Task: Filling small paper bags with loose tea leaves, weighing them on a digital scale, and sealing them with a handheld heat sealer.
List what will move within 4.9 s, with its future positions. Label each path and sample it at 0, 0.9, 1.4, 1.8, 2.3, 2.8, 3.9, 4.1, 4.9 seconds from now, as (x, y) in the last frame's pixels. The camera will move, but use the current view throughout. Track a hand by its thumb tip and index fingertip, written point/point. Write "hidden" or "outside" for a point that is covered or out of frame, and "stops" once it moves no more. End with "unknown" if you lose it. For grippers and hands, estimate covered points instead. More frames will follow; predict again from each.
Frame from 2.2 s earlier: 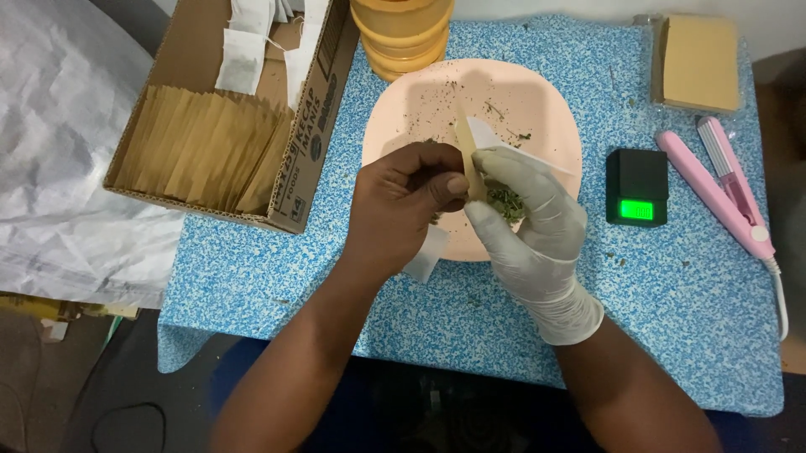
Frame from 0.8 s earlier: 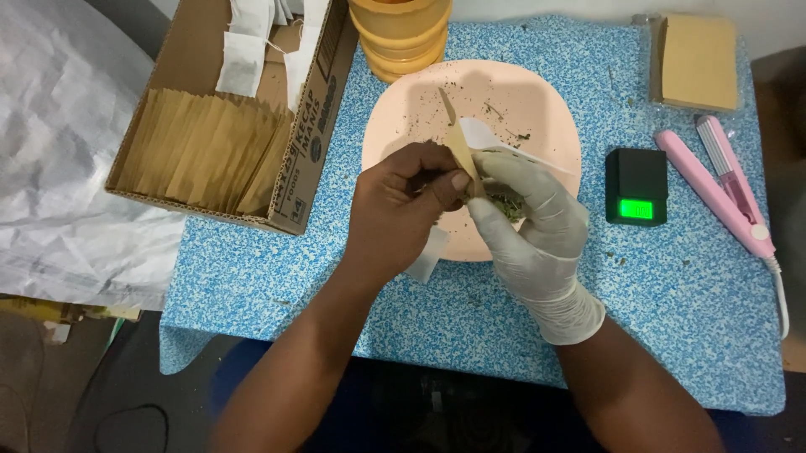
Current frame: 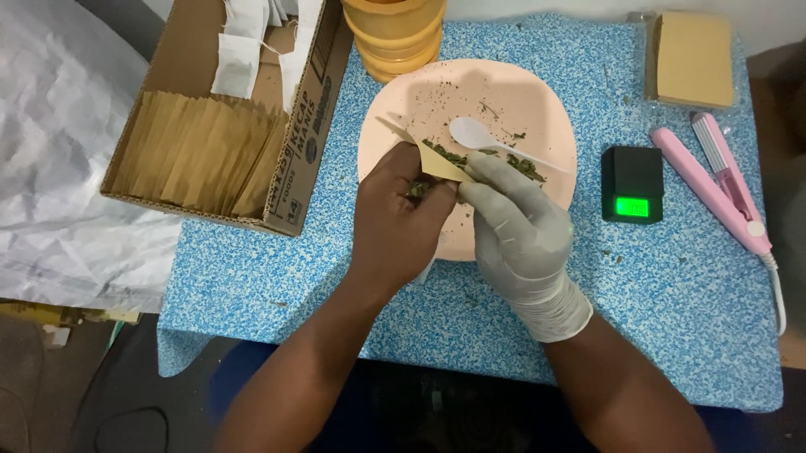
brown kraft paper pouch: (432, 160) (421, 155) (444, 143) (448, 150) (446, 148) (452, 164) (462, 173) (467, 183) (469, 178)
left hand: (444, 177)/(447, 177) (449, 176)/(457, 156) (419, 145)/(343, 61) (427, 164)/(410, 89) (416, 152)/(406, 97) (431, 161)/(429, 154) (433, 173)/(449, 156) (436, 185)/(454, 167) (409, 182)/(442, 152)
right hand: (478, 178)/(466, 179) (465, 170)/(461, 174) (504, 159)/(513, 145) (487, 167)/(494, 135) (484, 182)/(486, 143) (480, 194)/(481, 167) (470, 203)/(477, 125) (478, 201)/(472, 128) (488, 193)/(491, 110)

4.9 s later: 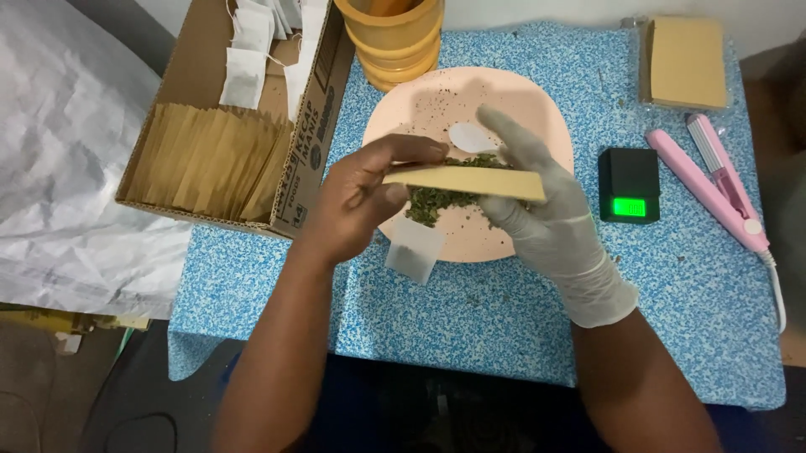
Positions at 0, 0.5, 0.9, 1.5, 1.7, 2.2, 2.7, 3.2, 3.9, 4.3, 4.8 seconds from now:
brown kraft paper pouch: (465, 181) (450, 220) (427, 188) (440, 209) (446, 215) (445, 197) (450, 188) (437, 181) (437, 181) (440, 188) (441, 207)
left hand: (407, 186)/(439, 157) (435, 247)/(464, 153) (417, 219)/(439, 130) (423, 237)/(454, 153) (441, 242)/(464, 160) (398, 202)/(428, 137) (375, 187)/(430, 131) (341, 172)/(396, 119) (366, 136)/(376, 121) (408, 221)/(426, 138) (386, 220)/(418, 137)
right hand: (484, 195)/(485, 117) (434, 189)/(459, 187) (445, 206)/(450, 201) (468, 217)/(467, 230) (484, 210)/(482, 234) (464, 206)/(447, 203) (467, 203)/(443, 192) (450, 203)/(436, 179) (474, 201)/(429, 188) (471, 203)/(438, 188) (467, 215)/(429, 212)

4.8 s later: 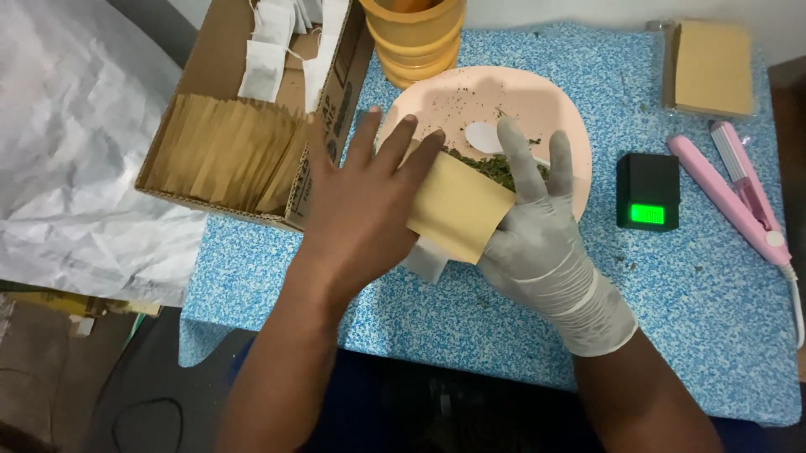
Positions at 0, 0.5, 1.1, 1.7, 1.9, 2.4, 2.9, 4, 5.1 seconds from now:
brown kraft paper pouch: (456, 206) (456, 228) (457, 229) (397, 177) (395, 175) (405, 182) (442, 217) (441, 228) (445, 228)
white filled tea bag: (428, 259) (428, 259) (428, 259) (428, 259) (406, 253) (445, 211) (455, 187) (462, 207) (476, 205)
left hand: (399, 218)/(435, 136) (424, 255)/(466, 172) (429, 254)/(469, 192) (403, 202)/(412, 130) (399, 200)/(410, 131) (400, 211)/(423, 138) (439, 255)/(477, 221) (446, 269)/(493, 218) (453, 271)/(496, 222)
right hand: (482, 215)/(444, 212) (484, 219)/(459, 236) (499, 226)/(486, 252) (442, 228)/(435, 197) (430, 240)/(410, 211) (495, 200)/(502, 169) (555, 137)/(547, 124) (542, 171)/(526, 157) (550, 173)/(534, 156)

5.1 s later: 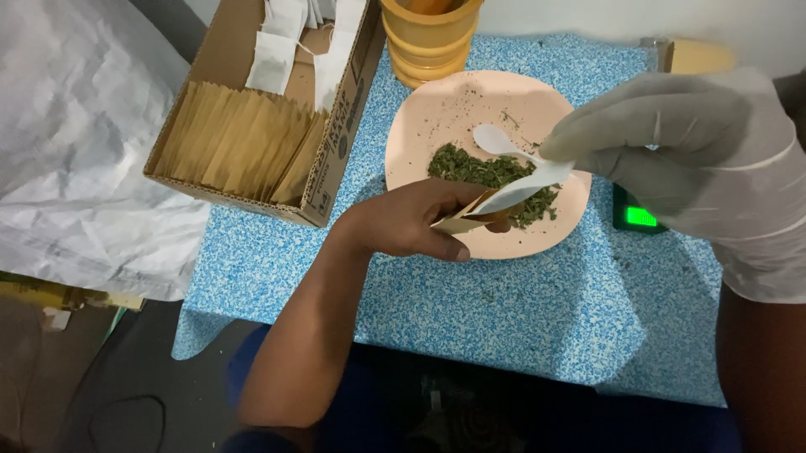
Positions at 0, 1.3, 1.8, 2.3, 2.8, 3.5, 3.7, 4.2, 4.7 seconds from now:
brown kraft paper pouch: (463, 218) (462, 201) (468, 207) (480, 222) (488, 168) (445, 175) (443, 175) (452, 183) (454, 185)
white filled tea bag: (521, 189) (488, 220) hidden hidden hidden hidden hidden hidden hidden
left hand: (472, 258)/(510, 215) (459, 236)/(502, 162) (437, 228)/(496, 166) (444, 237)/(505, 182) (422, 162)/(455, 114) (434, 148)/(429, 92) (416, 136)/(430, 98) (409, 137)/(440, 109) (400, 132)/(424, 95)
right hand: (572, 167)/(559, 151) (505, 191)/(493, 208) (498, 213)/(494, 221) (510, 212)/(520, 243) (519, 201)/(503, 194) (465, 223)/(462, 220) (459, 227)/(456, 215) (470, 227)/(458, 206) (479, 226)/(464, 207)

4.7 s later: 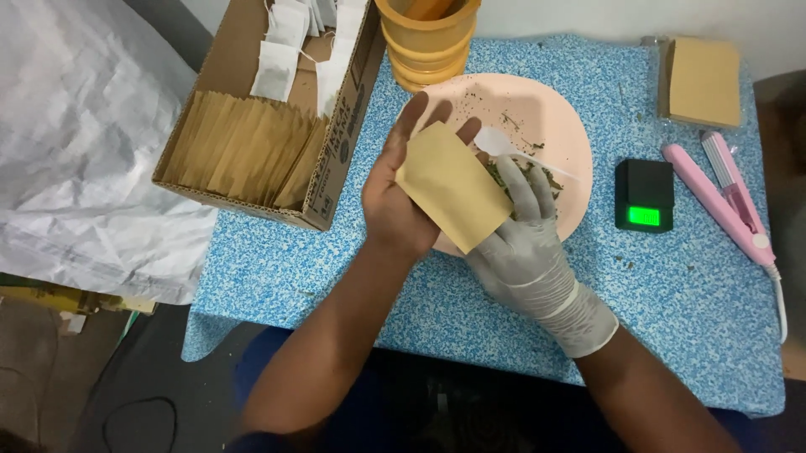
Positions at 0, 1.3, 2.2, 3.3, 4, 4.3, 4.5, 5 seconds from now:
brown kraft paper pouch: (452, 186) (461, 186) (468, 188) (449, 175) (461, 176) stops
left hand: (397, 135)/(421, 98) (439, 161)/(444, 112) (443, 161)/(441, 123) (396, 140)/(424, 102) (451, 156)/(428, 123) (429, 145)/(427, 125) (449, 156)/(429, 125) (410, 146)/(429, 123)
right hand: (478, 227)/(462, 208) (463, 223)/(454, 198) (500, 217)/(476, 210) (483, 217)/(472, 215) (482, 216)/(480, 216) (486, 219)/(486, 227) (481, 218)/(481, 220) (477, 219)/(473, 214)

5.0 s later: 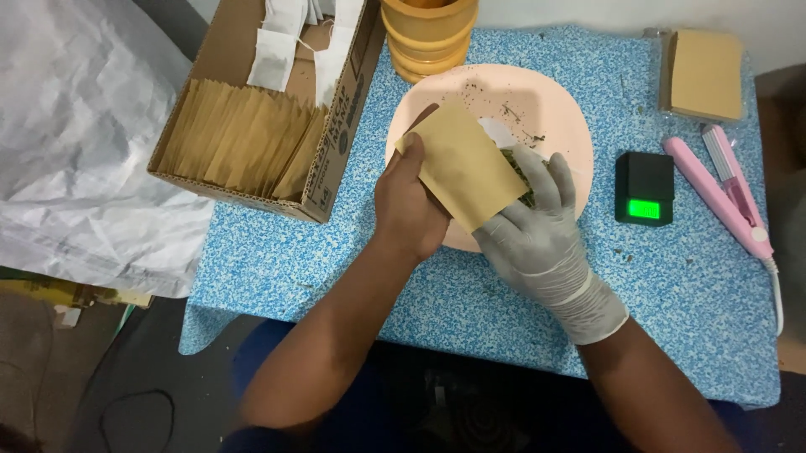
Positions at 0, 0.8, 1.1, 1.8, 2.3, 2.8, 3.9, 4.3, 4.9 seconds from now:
brown kraft paper pouch: (462, 165) (468, 175) (464, 199) (470, 209) (473, 208) (467, 206) (497, 172) (520, 187) (523, 208)
left hand: (411, 138)/(430, 115) (437, 206)/(479, 125) (460, 228)/(507, 168) (467, 233)/(509, 189) (464, 237)/(511, 185) (467, 229)/(519, 175) (511, 221)/(502, 100) (528, 199)/(519, 118) (526, 183)/(516, 187)
right hand: (478, 212)/(474, 207) (475, 210)/(487, 215) (472, 218)/(490, 227) (476, 236)/(473, 226) (474, 226)/(476, 223) (476, 210)/(500, 221) (517, 219)/(532, 164) (554, 187)/(561, 175) (555, 203)/(571, 192)

